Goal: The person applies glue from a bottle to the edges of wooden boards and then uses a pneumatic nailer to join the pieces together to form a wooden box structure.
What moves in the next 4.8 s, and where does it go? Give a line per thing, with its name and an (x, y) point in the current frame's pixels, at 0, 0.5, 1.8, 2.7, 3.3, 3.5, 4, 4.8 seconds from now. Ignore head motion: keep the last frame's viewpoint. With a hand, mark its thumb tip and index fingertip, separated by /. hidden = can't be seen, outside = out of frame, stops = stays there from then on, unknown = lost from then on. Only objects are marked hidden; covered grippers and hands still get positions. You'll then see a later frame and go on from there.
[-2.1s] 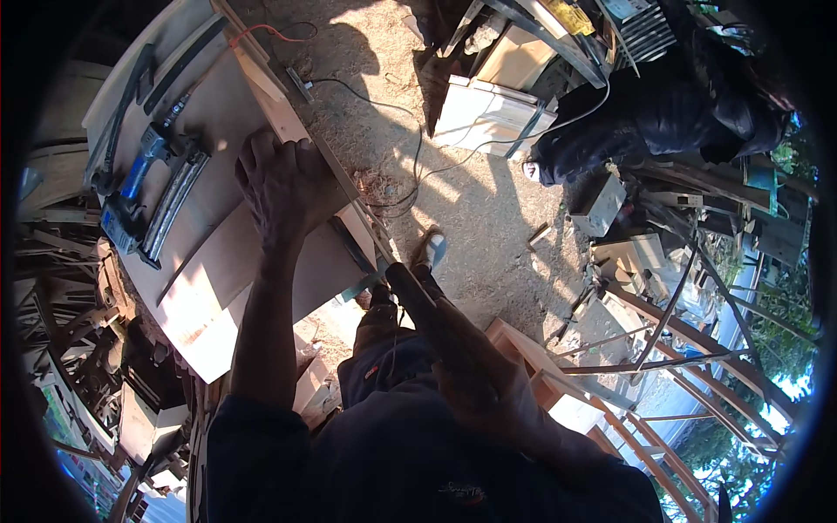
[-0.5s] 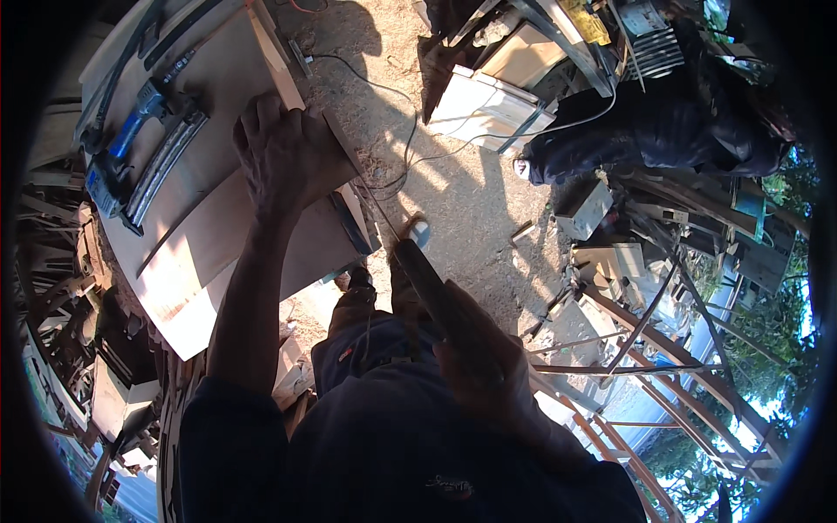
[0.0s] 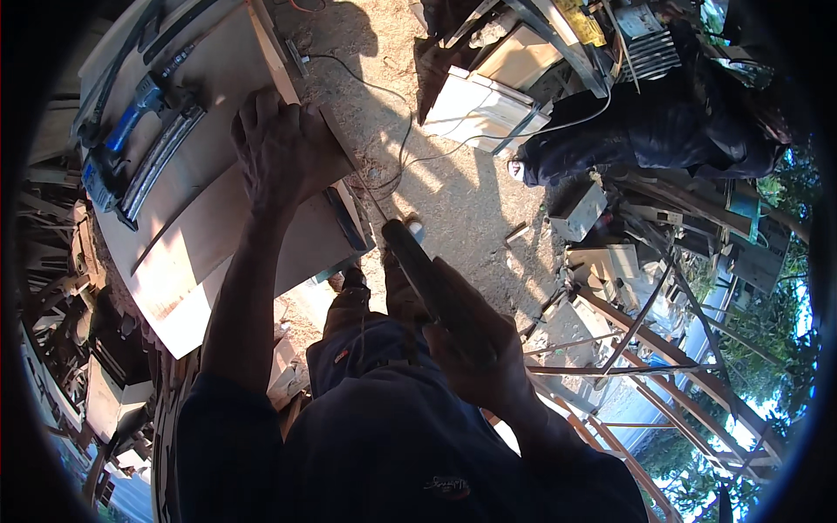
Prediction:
hand saw with dark handle: (394, 231) (361, 175) (365, 170) (376, 182) (421, 259) (374, 181) (401, 229) (389, 201)
long plywood strip: (229, 220) (228, 215) (225, 197) (224, 200) (220, 203) (219, 206) stops
left hand: (312, 117)/(293, 120) (316, 113)/(299, 117) (306, 138)/(294, 116) (304, 111)/(286, 113) (300, 115)/(282, 114) (306, 122)/(286, 113) (302, 112)/(287, 118) (302, 112)/(288, 115)
right hand: (428, 331)/(438, 263) (383, 256)/(389, 191) (372, 248)/(381, 187) (388, 275)/(390, 204) (427, 329)/(430, 267) (387, 259)/(385, 204) (406, 302)/(409, 243) (396, 279)/(403, 216)

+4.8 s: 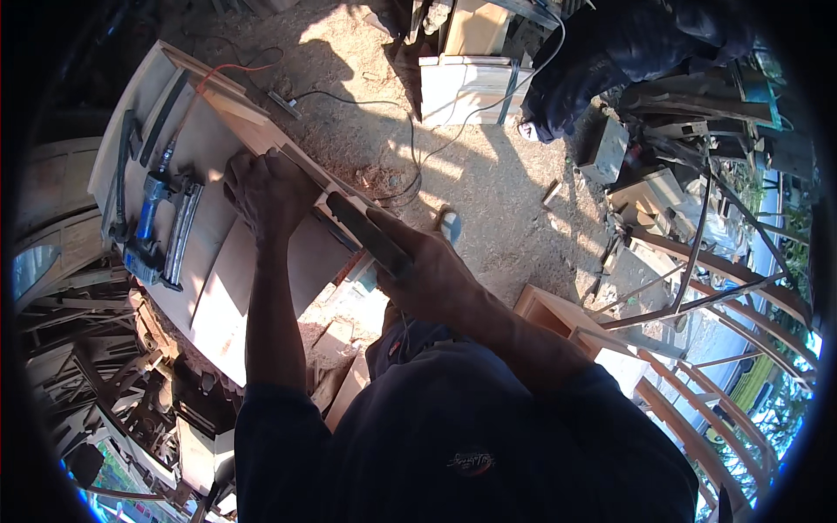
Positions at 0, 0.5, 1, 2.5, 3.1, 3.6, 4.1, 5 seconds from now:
hand saw with dark handle: (337, 203) (365, 224) (389, 246) (571, 15) outside outside hidden hidden
long plywood strip: (238, 255) (242, 261) (239, 257) (248, 258) (256, 244) (240, 257) stops
left hand: (278, 155)/(270, 161) (278, 154)/(268, 160) (272, 156)/(261, 159) (323, 195)/(315, 187) (297, 198)/(277, 175) (259, 263)/(233, 269) (299, 352)/(292, 359) (364, 232)/(333, 229)
right hand: (385, 266)/(368, 210) (406, 287)/(388, 230) (417, 306)/(403, 246) (553, 32)/(572, 19) outside outside outside outside

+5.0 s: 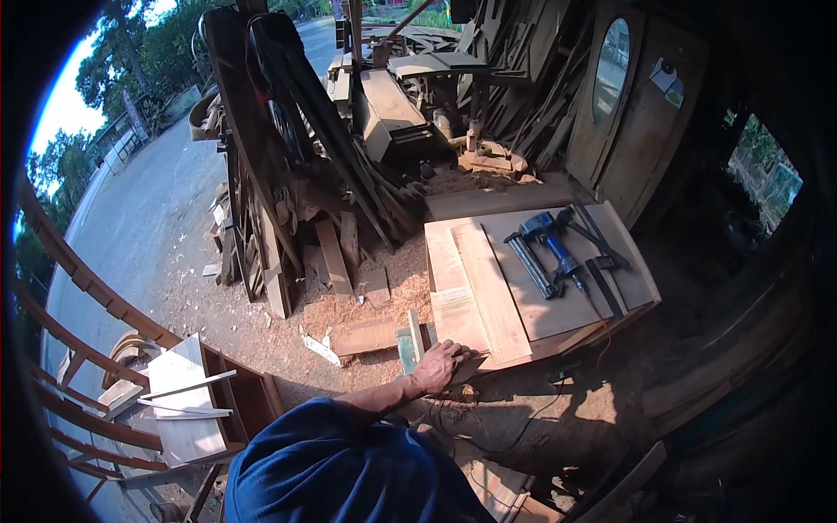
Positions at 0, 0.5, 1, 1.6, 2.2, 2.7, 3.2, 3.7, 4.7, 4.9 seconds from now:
red and white glue bottle: hidden hidden (681, 519) (541, 313) (527, 297) (499, 289) (496, 289) (495, 291) (489, 294) (486, 293)
left hand: (453, 371)/(467, 355) (451, 375)/(473, 353) (460, 381)/(486, 362) (448, 312)/(436, 299) (486, 328)/(499, 320) (485, 311)/(491, 302) stops
right hand: (654, 480)/(673, 479) (661, 476)/(673, 475) (665, 521)/(669, 510) (532, 325)/(556, 306) (511, 302)/(546, 290) (485, 300)/(516, 284) (482, 302)/(514, 282) (479, 303)/(511, 284) (471, 305)/(506, 290) (469, 305)/(504, 291)

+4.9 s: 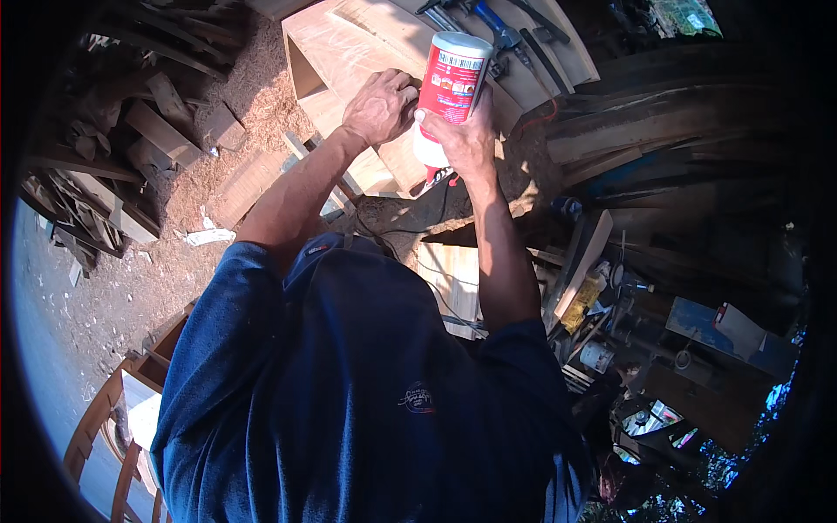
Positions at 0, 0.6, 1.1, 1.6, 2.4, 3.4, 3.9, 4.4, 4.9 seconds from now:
red and white glue bottle: (451, 98) (446, 108) (503, 114) (526, 139) outside outside (432, 27) (454, 82) (494, 87)
long plywood strip: (402, 39) (402, 39) (402, 39) (424, 21) (138, 94) (198, 148) (217, 136) (218, 156) (222, 157)
left hand: (414, 108)/(418, 95) (413, 108)/(418, 95) (412, 102)/(417, 93) (397, 68)/(418, 20) (153, 143)/(154, 151) (195, 193)/(184, 196) (206, 177)/(194, 178) (206, 190)/(192, 188) (216, 189)/(205, 184)
right hand: (417, 118)/(458, 85) (412, 124)/(450, 94) (484, 113)/(502, 94) (564, 139)/(534, 116) outside outside (390, 32)/(447, 20) (415, 98)/(468, 70) (456, 97)/(510, 75)

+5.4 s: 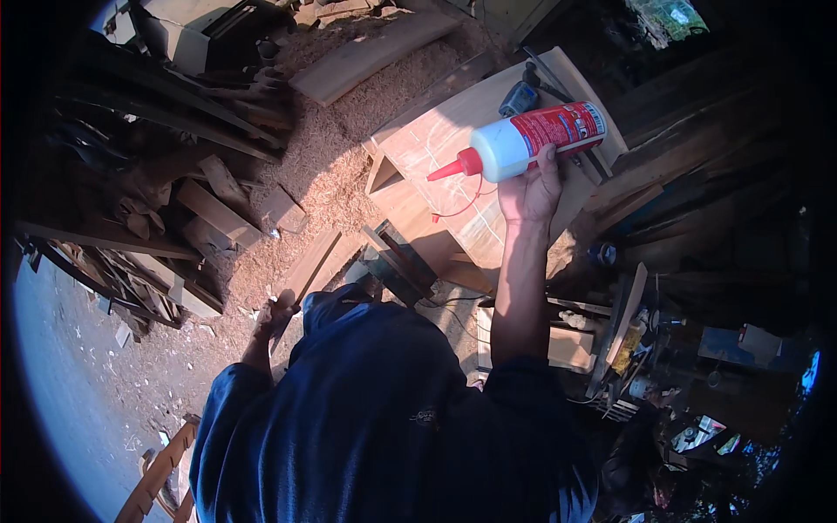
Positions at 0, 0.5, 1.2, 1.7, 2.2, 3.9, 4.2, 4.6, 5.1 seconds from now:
red and white glue bottle: (534, 140) (478, 103) (453, 108) (509, 171) (560, 232) (536, 222) (512, 184) (476, 129) (441, 91)
long plywood strip: (301, 278) (293, 274) (289, 281) (295, 265) (302, 259) (288, 278) (284, 285) (285, 291) (287, 294)
left hand: (296, 308)/(278, 307) (287, 303)/(271, 301) (283, 307)/(263, 304) (286, 289)/(264, 283) (287, 285)/(266, 275) (272, 294)/(260, 286) (272, 309)/(256, 299) (281, 318)/(258, 310) (286, 321)/(261, 314)
right hand: (546, 147)/(535, 117) (440, 101)/(492, 88) (419, 115)/(466, 99) (470, 175)/(517, 153) (525, 224)/(570, 216) (502, 216)/(555, 212) (476, 183)/(525, 170) (434, 139)/(483, 122) (403, 101)/(453, 76)

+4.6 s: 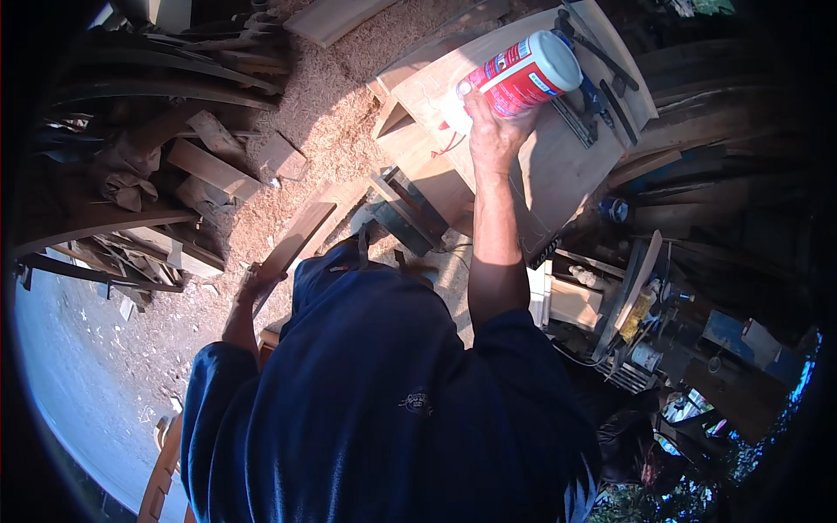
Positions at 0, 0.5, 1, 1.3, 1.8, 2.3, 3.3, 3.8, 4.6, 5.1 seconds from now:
red and white glue bottle: (513, 81) (472, 34) (476, 21) (469, 26) (512, 69) (503, 65) (556, 133) (591, 186) (584, 221) (621, 281)
long plywood strip: (289, 246) (292, 249) (289, 246) (291, 245) (295, 243) (298, 233) (292, 238) (297, 235) (300, 233) (335, 237)
left hand: (286, 276)/(261, 268) (291, 279)/(265, 272) (291, 278)/(280, 266) (293, 275)/(279, 271) (295, 273)/(272, 268) (296, 261)/(274, 256) (288, 267)/(262, 258) (289, 262)/(263, 253) (281, 254)/(264, 253) (302, 244)/(284, 246)
right hand: (463, 89)/(520, 74) (426, 43)/(486, 18) (432, 29)/(492, 5) (431, 25)/(484, 5) (481, 70)/(531, 52) (470, 64)/(522, 55) (526, 131)/(584, 124) (569, 175)/(619, 189) (575, 209)/(596, 209) (636, 288)/(633, 272)

